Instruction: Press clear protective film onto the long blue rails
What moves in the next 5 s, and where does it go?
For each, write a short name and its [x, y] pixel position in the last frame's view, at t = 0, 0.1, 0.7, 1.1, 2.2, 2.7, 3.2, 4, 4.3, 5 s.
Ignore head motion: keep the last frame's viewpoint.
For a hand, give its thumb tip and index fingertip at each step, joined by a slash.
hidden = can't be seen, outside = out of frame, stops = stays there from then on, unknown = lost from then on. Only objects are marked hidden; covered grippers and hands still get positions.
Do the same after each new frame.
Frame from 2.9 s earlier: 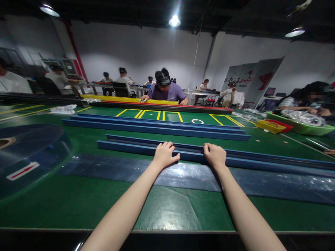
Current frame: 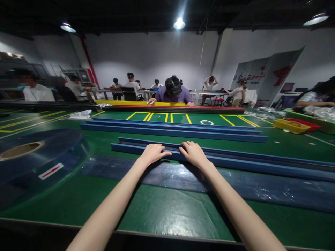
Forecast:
long blue channel rail: [216, 158] [215, 157] [215, 159] [220, 159] [222, 159] [229, 160] stops
left hand: [172, 153]/[164, 153] [169, 154]/[162, 153] [158, 153]/[152, 152] [163, 156]/[156, 154] [161, 155]/[155, 153] [163, 156]/[156, 154] [163, 156]/[157, 155] [163, 156]/[158, 150] [163, 156]/[158, 148] [164, 156]/[159, 152]
right hand: [180, 148]/[182, 147] [179, 148]/[181, 147] [182, 148]/[183, 149] [193, 149]/[193, 149] [181, 149]/[184, 152] [196, 148]/[197, 152] [191, 149]/[193, 152] stops

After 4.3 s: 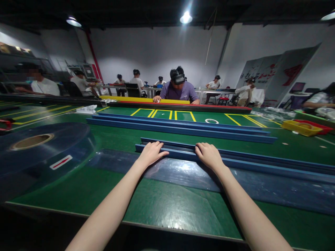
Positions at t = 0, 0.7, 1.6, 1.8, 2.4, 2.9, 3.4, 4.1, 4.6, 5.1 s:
left hand: [168, 153]/[163, 145] [169, 152]/[164, 148] [165, 151]/[158, 148] [164, 149]/[157, 148] [164, 150]/[157, 148] [163, 149]/[156, 148] [163, 149]/[157, 148] [159, 143]/[153, 147] [169, 152]/[165, 149] [164, 149]/[161, 148]
right hand: [196, 148]/[196, 149] [196, 148]/[197, 149] [196, 148]/[196, 149] [196, 147]/[197, 149] [181, 147]/[183, 147] [184, 146]/[186, 149] [196, 147]/[195, 148] [194, 147]/[194, 147] [203, 158]/[204, 146] [198, 156]/[199, 146]

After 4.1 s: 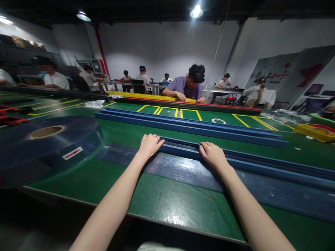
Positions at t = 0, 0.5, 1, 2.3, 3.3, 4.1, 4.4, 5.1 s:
long blue channel rail: [241, 162] [245, 164] [243, 162] [226, 154] [196, 144] [191, 141] [194, 142] [193, 139]
left hand: [165, 140]/[159, 144] [175, 150]/[171, 147] [170, 146]/[167, 146] [186, 147]/[186, 137] [164, 138]/[165, 131] [162, 133]/[164, 126] [163, 132]/[163, 124] [164, 129]/[165, 123]
right hand: [200, 147]/[200, 147] [209, 158]/[210, 146] [204, 156]/[206, 146] [201, 150]/[200, 142] [215, 149]/[219, 141] [211, 142]/[212, 134] [209, 141]/[211, 133] [206, 138]/[209, 130]

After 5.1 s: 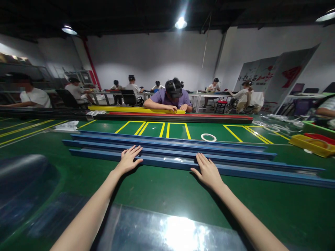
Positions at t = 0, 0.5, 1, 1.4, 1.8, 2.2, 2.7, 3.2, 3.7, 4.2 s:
long blue channel rail: [162, 143] [162, 143] [162, 143] [172, 142] [176, 143] [176, 142] [178, 142] [183, 136] [190, 149] [186, 170]
left hand: [142, 159]/[144, 149] [143, 157]/[144, 147] [149, 150]/[149, 145] [167, 141]/[167, 137] [170, 141]/[168, 138] [171, 140]/[169, 137] [170, 141]/[167, 132] [169, 141]/[166, 128] [181, 156]/[179, 137] [187, 181]/[180, 157]
right hand: [192, 168]/[195, 155] [191, 164]/[195, 153] [189, 155]/[194, 153] [187, 143]/[188, 138] [184, 143]/[187, 140] [182, 143]/[189, 141] [183, 142]/[190, 138] [188, 138]/[193, 128] [212, 156]/[219, 139] [215, 179]/[223, 160]

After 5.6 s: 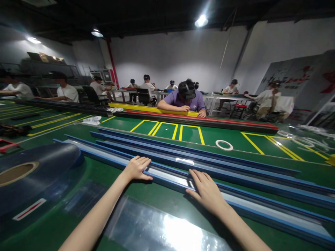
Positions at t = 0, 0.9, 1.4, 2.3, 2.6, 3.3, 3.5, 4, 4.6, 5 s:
long blue channel rail: [166, 177] [135, 166] [120, 160] [108, 157] [103, 156] [98, 158] [96, 160] [95, 166] [93, 169] [93, 170]
left hand: [152, 179]/[152, 162] [170, 171]/[173, 168] [184, 177]/[185, 171] [162, 168]/[166, 165] [156, 166]/[160, 164] [156, 165]/[160, 163] [156, 165]/[160, 162] [182, 189]/[182, 177] [182, 193]/[184, 185] [182, 194]/[183, 186]
right hand: [188, 189]/[189, 172] [220, 182]/[223, 189] [192, 173]/[195, 178] [209, 181]/[210, 182] [201, 181]/[203, 180] [203, 181]/[203, 175] [203, 181]/[202, 175] [206, 197]/[207, 183] [206, 199]/[206, 197] [206, 201]/[206, 200]

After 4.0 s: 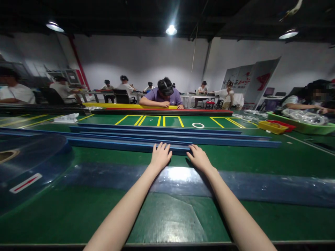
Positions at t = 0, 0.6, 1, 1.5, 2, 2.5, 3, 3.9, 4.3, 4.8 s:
clear protective film strip: [228, 185] [228, 185] [228, 185] [228, 185] [227, 184] [227, 184] [229, 182] [235, 165] [235, 161] [235, 161]
right hand: [188, 153]/[188, 146] [188, 153]/[188, 154] [188, 154]/[188, 155] [185, 158]/[187, 157] [181, 178]/[185, 171] [179, 174]/[184, 172] [181, 164]/[185, 163] [188, 148]/[190, 150] [185, 151]/[184, 147] [185, 151]/[185, 149]

